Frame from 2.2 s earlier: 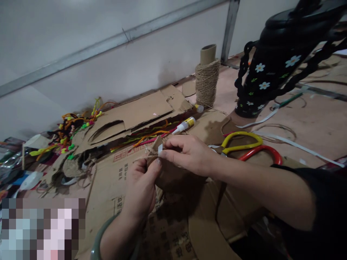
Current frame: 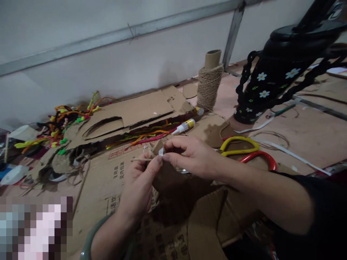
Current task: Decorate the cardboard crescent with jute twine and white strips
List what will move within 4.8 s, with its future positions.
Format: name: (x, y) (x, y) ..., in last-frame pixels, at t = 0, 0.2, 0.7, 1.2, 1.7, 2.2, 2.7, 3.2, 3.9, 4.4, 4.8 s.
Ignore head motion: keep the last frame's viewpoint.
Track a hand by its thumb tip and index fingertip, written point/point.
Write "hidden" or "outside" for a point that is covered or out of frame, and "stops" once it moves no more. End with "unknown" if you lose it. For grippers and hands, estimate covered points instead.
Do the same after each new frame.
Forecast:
cardboard crescent with white strip and twine: (170, 176) (171, 176) (174, 175) (178, 176) (181, 176) (181, 176) (183, 173) (180, 173) (175, 166) stops
left hand: (162, 155)/(162, 156) (162, 155)/(162, 157) (165, 157)/(166, 154) (169, 163)/(173, 157) (173, 162)/(176, 160) (171, 163)/(174, 160) (164, 161)/(166, 156) (162, 162)/(164, 150) (161, 158)/(159, 147) stops
right hand: (163, 154)/(169, 159) (164, 156)/(166, 159) (169, 151)/(164, 155) (168, 150)/(175, 157) (167, 145)/(176, 155) (168, 144)/(174, 154) (170, 136)/(176, 149) (171, 134)/(174, 147) (167, 150)/(168, 152) stops

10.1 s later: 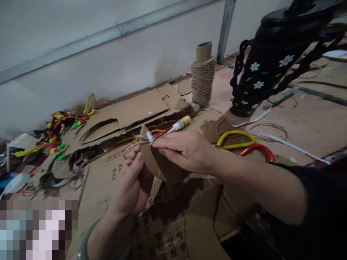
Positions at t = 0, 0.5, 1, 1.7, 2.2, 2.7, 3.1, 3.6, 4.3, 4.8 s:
cardboard crescent with white strip and twine: (164, 165) (164, 164) (167, 168) (167, 161) (162, 172) (161, 166) (151, 152) (151, 144) (156, 145) (158, 147)
left hand: (142, 152)/(144, 146) (142, 151)/(145, 145) (155, 154)/(154, 148) (138, 149)/(141, 164) (154, 157)/(155, 156) (145, 153)/(148, 152) (133, 146)/(134, 148) (131, 145)/(129, 147) (126, 147)/(124, 146) (130, 146)/(128, 148)
right hand: (161, 149)/(151, 147) (164, 143)/(155, 142) (160, 151)/(153, 146) (164, 146)/(157, 142) (162, 159)/(154, 156) (162, 149)/(157, 147) (167, 139)/(160, 139) (173, 131)/(165, 119) (169, 129)/(168, 110) (168, 131)/(166, 114)

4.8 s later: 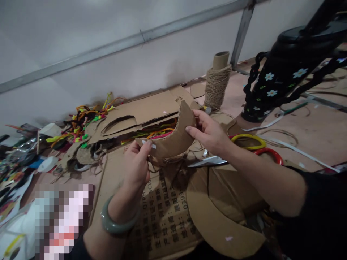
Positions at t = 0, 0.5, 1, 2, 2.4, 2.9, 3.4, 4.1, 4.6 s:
cardboard crescent with white strip and twine: (176, 142) (188, 131) (192, 131) (187, 141) (188, 135) (186, 123) (186, 122) (188, 152) (187, 153)
left hand: (153, 139)/(150, 141) (165, 142)/(163, 137) (171, 136)/(171, 135) (168, 142)/(169, 138) (163, 139)/(163, 135) (164, 150)/(166, 141) (165, 150)/(167, 141) (177, 148)/(176, 146) (176, 148)/(176, 149)
right hand: (186, 129)/(184, 114) (197, 112)/(192, 99) (205, 105)/(206, 89) (199, 120)/(197, 105) (200, 109)/(195, 103) (201, 108)/(199, 100) (203, 111)/(201, 97) (188, 145)/(182, 143) (185, 149)/(197, 149)

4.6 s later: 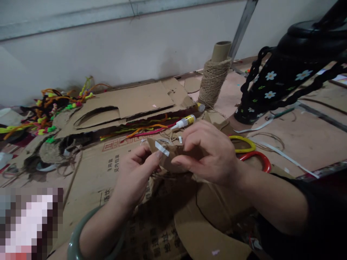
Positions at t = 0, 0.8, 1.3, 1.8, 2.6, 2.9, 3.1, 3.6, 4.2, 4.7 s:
cardboard crescent with white strip and twine: (176, 159) (172, 161) (175, 164) (179, 166) (180, 167) (181, 166) (180, 167) (181, 165) (177, 165) (177, 164)
left hand: (164, 151)/(164, 152) (162, 147)/(162, 150) (167, 152)/(169, 150) (171, 156)/(172, 152) (172, 156)/(173, 153) (172, 155)/(173, 153) (172, 156)/(171, 152) (172, 155)/(171, 152) (169, 153)/(168, 155) (169, 155)/(169, 157)
right hand: (174, 156)/(188, 156) (173, 152)/(171, 153) (170, 155)/(166, 146) (172, 156)/(165, 147) (173, 156)/(169, 150) (174, 151)/(170, 151) (173, 155)/(168, 149) (175, 151)/(167, 147) (176, 154)/(174, 156) (176, 152)/(178, 157)

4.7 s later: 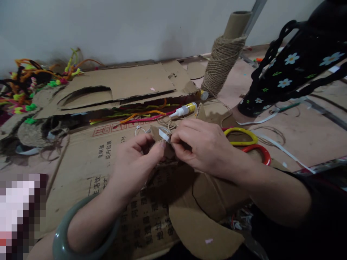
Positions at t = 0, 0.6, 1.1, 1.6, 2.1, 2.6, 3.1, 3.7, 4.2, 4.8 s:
cardboard crescent with white strip and twine: (176, 153) (179, 150) (172, 136) (171, 140) (175, 152) (175, 152) (172, 159) (171, 160) (173, 158) (176, 152)
left hand: (167, 143)/(166, 145) (168, 140)/(166, 141) (157, 130)/(154, 129) (160, 132)/(158, 131) (169, 143)/(169, 140) (165, 141)/(167, 141) (163, 138)/(162, 146) (165, 139)/(164, 149) (160, 135)/(161, 148) (173, 141)/(172, 147)
right hand: (175, 140)/(176, 146) (176, 134)/(174, 138) (172, 145)/(161, 140) (173, 141)/(165, 140) (172, 137)/(166, 137) (174, 138)/(166, 139) (173, 144)/(164, 142) (172, 143)/(164, 142) (172, 144)/(163, 142) (173, 138)/(167, 137)

